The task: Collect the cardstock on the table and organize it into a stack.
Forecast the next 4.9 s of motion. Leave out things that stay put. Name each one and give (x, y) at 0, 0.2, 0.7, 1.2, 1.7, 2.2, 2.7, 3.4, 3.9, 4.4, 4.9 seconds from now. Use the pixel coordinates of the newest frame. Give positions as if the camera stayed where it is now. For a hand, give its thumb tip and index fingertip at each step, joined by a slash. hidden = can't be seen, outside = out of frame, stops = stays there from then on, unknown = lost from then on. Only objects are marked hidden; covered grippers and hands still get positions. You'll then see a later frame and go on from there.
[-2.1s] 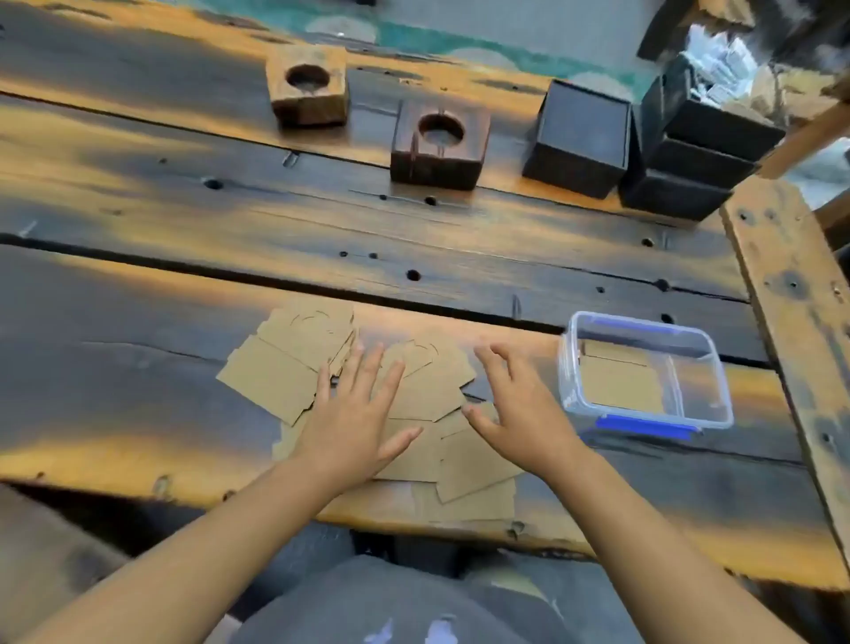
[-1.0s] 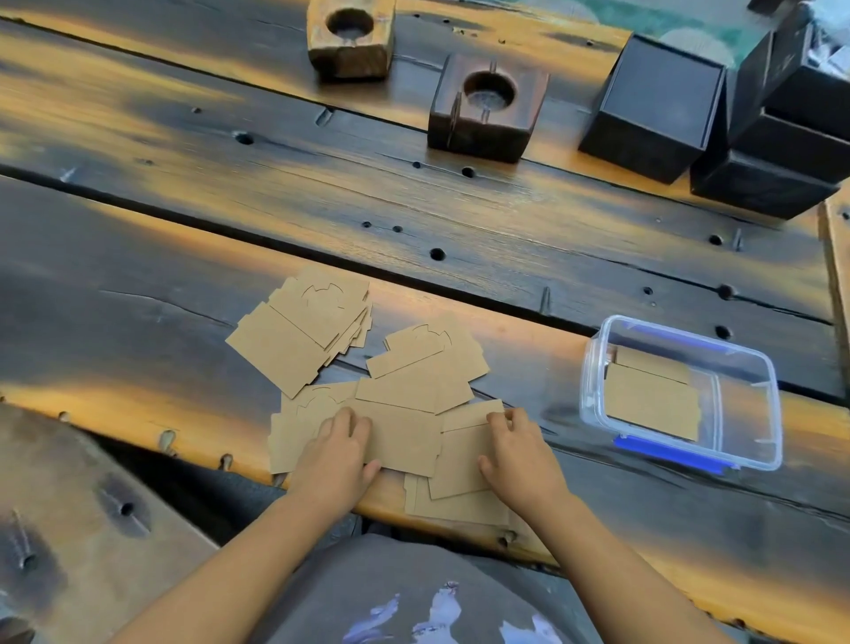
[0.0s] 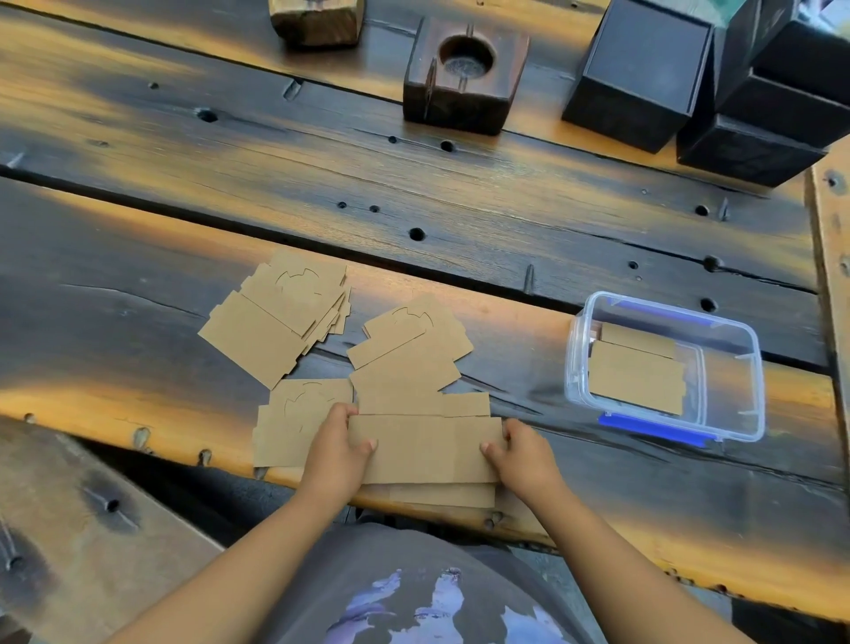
brown cardstock stack: (425, 445) (431, 456) (441, 473) (445, 466) (443, 457) (407, 371) (402, 366) (412, 335) (415, 337) (398, 385) (316, 431)
left hand: (373, 438)/(363, 415) (383, 456)/(377, 430) (399, 491)/(385, 450) (421, 482)/(391, 440) (400, 459)/(385, 456) (370, 389)/(359, 394) (375, 383)/(355, 381) (389, 347)/(365, 345) (394, 346)/(375, 345) (365, 391)/(352, 382) (282, 433)/(271, 419)
right hand: (483, 441)/(501, 447) (487, 461)/(499, 468) (497, 470)/(500, 458) (469, 476)/(491, 455) (467, 457)/(488, 453) (433, 364)/(457, 353) (422, 357)/(445, 339) (433, 326)/(455, 310) (434, 328)/(458, 306) (422, 377)/(448, 367) (350, 424)/(374, 415)

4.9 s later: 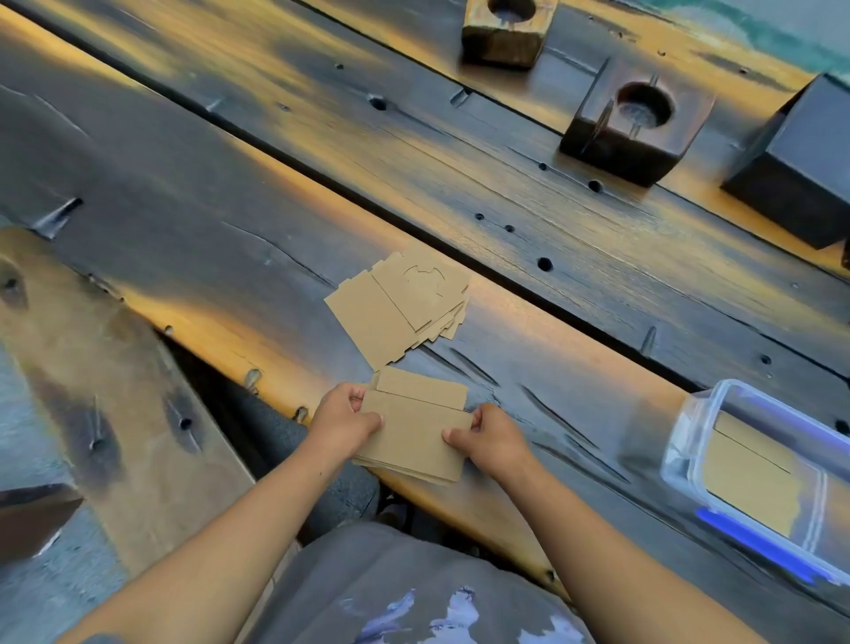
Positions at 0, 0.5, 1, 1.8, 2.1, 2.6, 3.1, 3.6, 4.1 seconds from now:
brown cardstock stack: (414, 426) (405, 418) (408, 431) (386, 364) (370, 321) (373, 316) (369, 323) (402, 294) (413, 295)
left hand: (380, 416)/(374, 401) (374, 406)/(362, 387) (377, 421)/(365, 407) (359, 344)/(354, 329) (344, 294)/(345, 282) (352, 294)/(354, 279) (349, 306)/(341, 292) (382, 278)/(376, 265) (394, 280)/(381, 259)
right hand: (444, 430)/(471, 429) (436, 425)/(455, 424) (430, 433)/(454, 429) (415, 374)/(435, 377) (390, 338)/(411, 346) (392, 331)/(410, 343) (382, 342)/(400, 347) (417, 312)/(438, 320) (427, 308)/(457, 317)

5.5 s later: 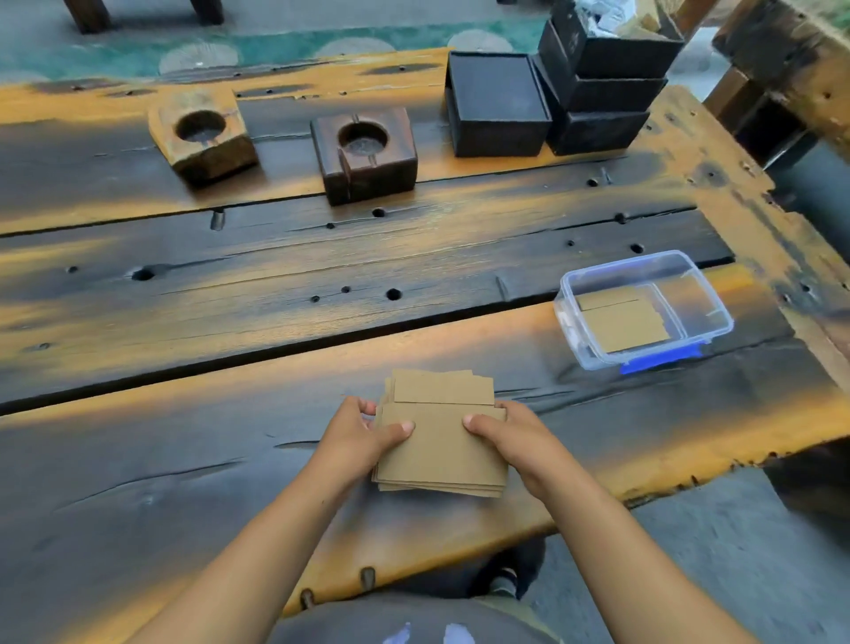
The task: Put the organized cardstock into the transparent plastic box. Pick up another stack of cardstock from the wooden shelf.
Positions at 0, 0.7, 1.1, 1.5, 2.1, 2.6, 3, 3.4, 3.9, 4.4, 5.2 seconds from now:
brown cardstock stack: (441, 433) (715, 452) (719, 414) (674, 365) (700, 320) (659, 300) (633, 315) stops
left hand: (410, 424)/(381, 415) (707, 439)/(662, 424) (709, 396)/(671, 385) (657, 359)/(623, 346) (698, 317)/(656, 310) (652, 300)/(629, 293) (627, 313)/(590, 301) (621, 318)/(597, 308) (698, 301)/(689, 290) outside outside
right hand: (467, 422)/(471, 414) (750, 449)/(740, 444) (755, 407)/(739, 401) (705, 354)/(694, 350) (722, 303)/(714, 297) (679, 284)/(672, 279) (653, 298)/(647, 296) (654, 300)/(651, 294) (747, 300)/(734, 290) outside unknown

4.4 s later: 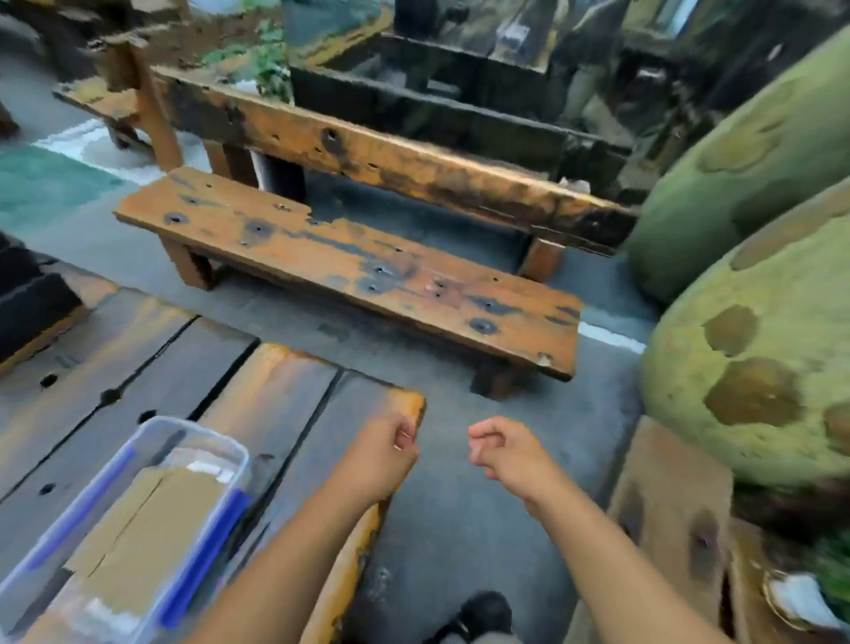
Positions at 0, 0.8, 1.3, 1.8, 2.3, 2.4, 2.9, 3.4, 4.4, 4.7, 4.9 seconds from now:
left hand: (408, 448)/(416, 440) outside outside unknown
right hand: (479, 461)/(471, 443) outside unknown

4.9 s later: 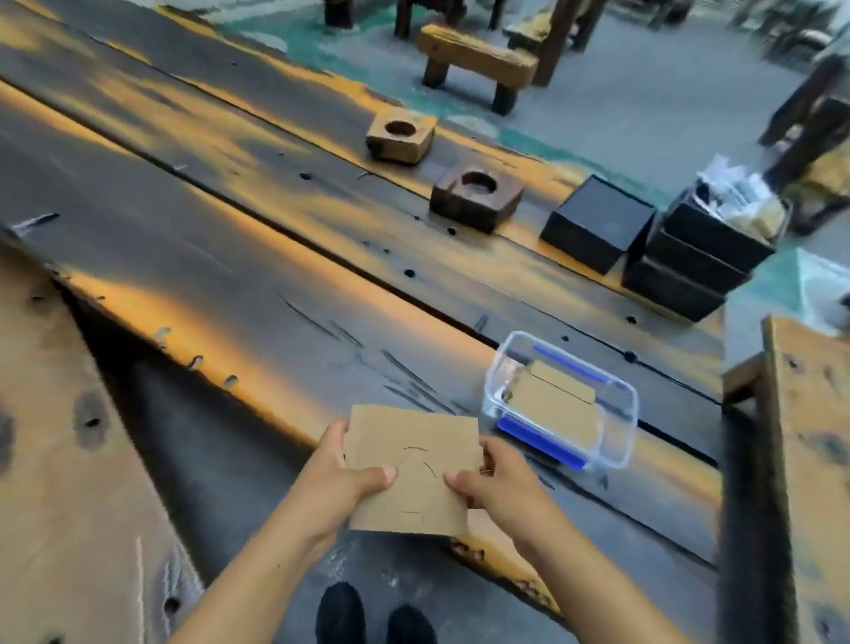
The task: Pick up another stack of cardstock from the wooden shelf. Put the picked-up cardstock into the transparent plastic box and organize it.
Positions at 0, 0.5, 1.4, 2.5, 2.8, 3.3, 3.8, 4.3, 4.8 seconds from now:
brown cardstock stack with curved cutout: (413, 470) (540, 443) (571, 416) (586, 358) (591, 368) (571, 398) (570, 400) (564, 398) (563, 398)
left hand: (397, 473)/(378, 431) (517, 436)/(511, 400) (568, 403)/(574, 376) (545, 359)/(548, 343) (558, 357)/(564, 340) (540, 390)/(535, 373) (549, 398)/(535, 375) (551, 405)/(539, 381) (548, 407)/(530, 389)
right hand: (447, 477)/(456, 453) (568, 456)/(576, 444) (591, 390)/(600, 397) (616, 382)/(619, 376) (609, 397)/(615, 404) (593, 423)/(602, 424) (580, 420)/(598, 411) (571, 418)/(587, 411) (571, 413)/(581, 402)

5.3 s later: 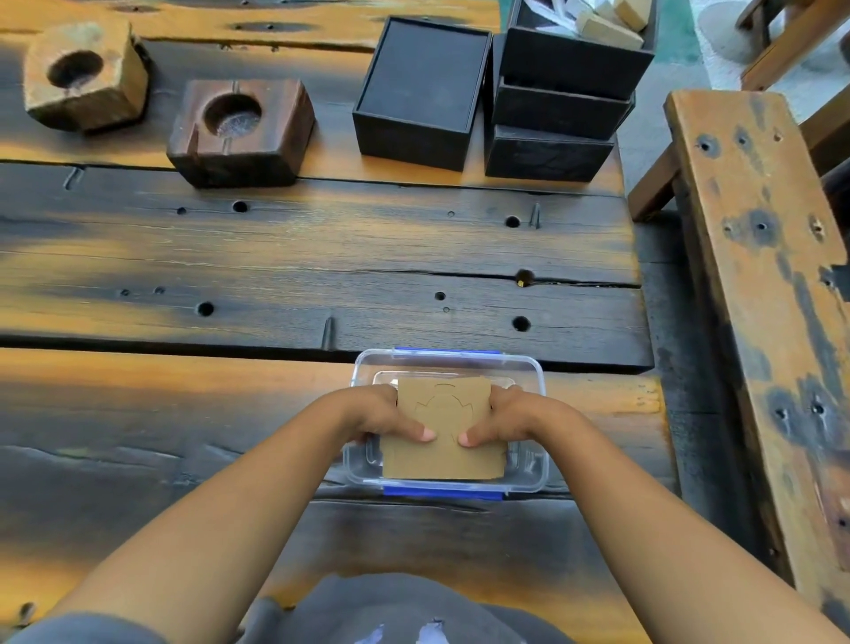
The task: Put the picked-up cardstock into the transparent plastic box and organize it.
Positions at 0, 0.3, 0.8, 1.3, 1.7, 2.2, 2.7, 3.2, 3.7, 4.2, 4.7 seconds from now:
brown cardstock stack with curved cutout: (444, 429) (447, 435) (446, 446) (444, 443) (445, 449) (442, 452) (442, 457) (441, 464) (443, 468) (438, 453) (441, 417)
transparent plastic box with blue clips: (446, 424) (447, 427) (447, 438) (448, 440) (446, 448) (445, 448) (444, 450) (445, 458) (445, 463) (439, 446) (441, 409)
left hand: (438, 439)/(422, 419) (434, 446)/(423, 430) (414, 469)/(410, 437) (414, 470)/(396, 424) (409, 477)/(412, 440) (410, 474)/(399, 439) (415, 471)/(405, 445) (414, 488)/(399, 453) (422, 493)/(396, 458) (421, 474)/(391, 444) (416, 437)/(392, 411)
right hand: (456, 442)/(479, 401) (464, 444)/(482, 413) (468, 456)/(485, 425) (460, 457)/(502, 416) (452, 456)/(488, 425) (460, 461)/(475, 441) (454, 467)/(471, 439) (452, 478)/(476, 432) (456, 487)/(476, 432) (451, 479)/(475, 431) (457, 439)/(481, 396)

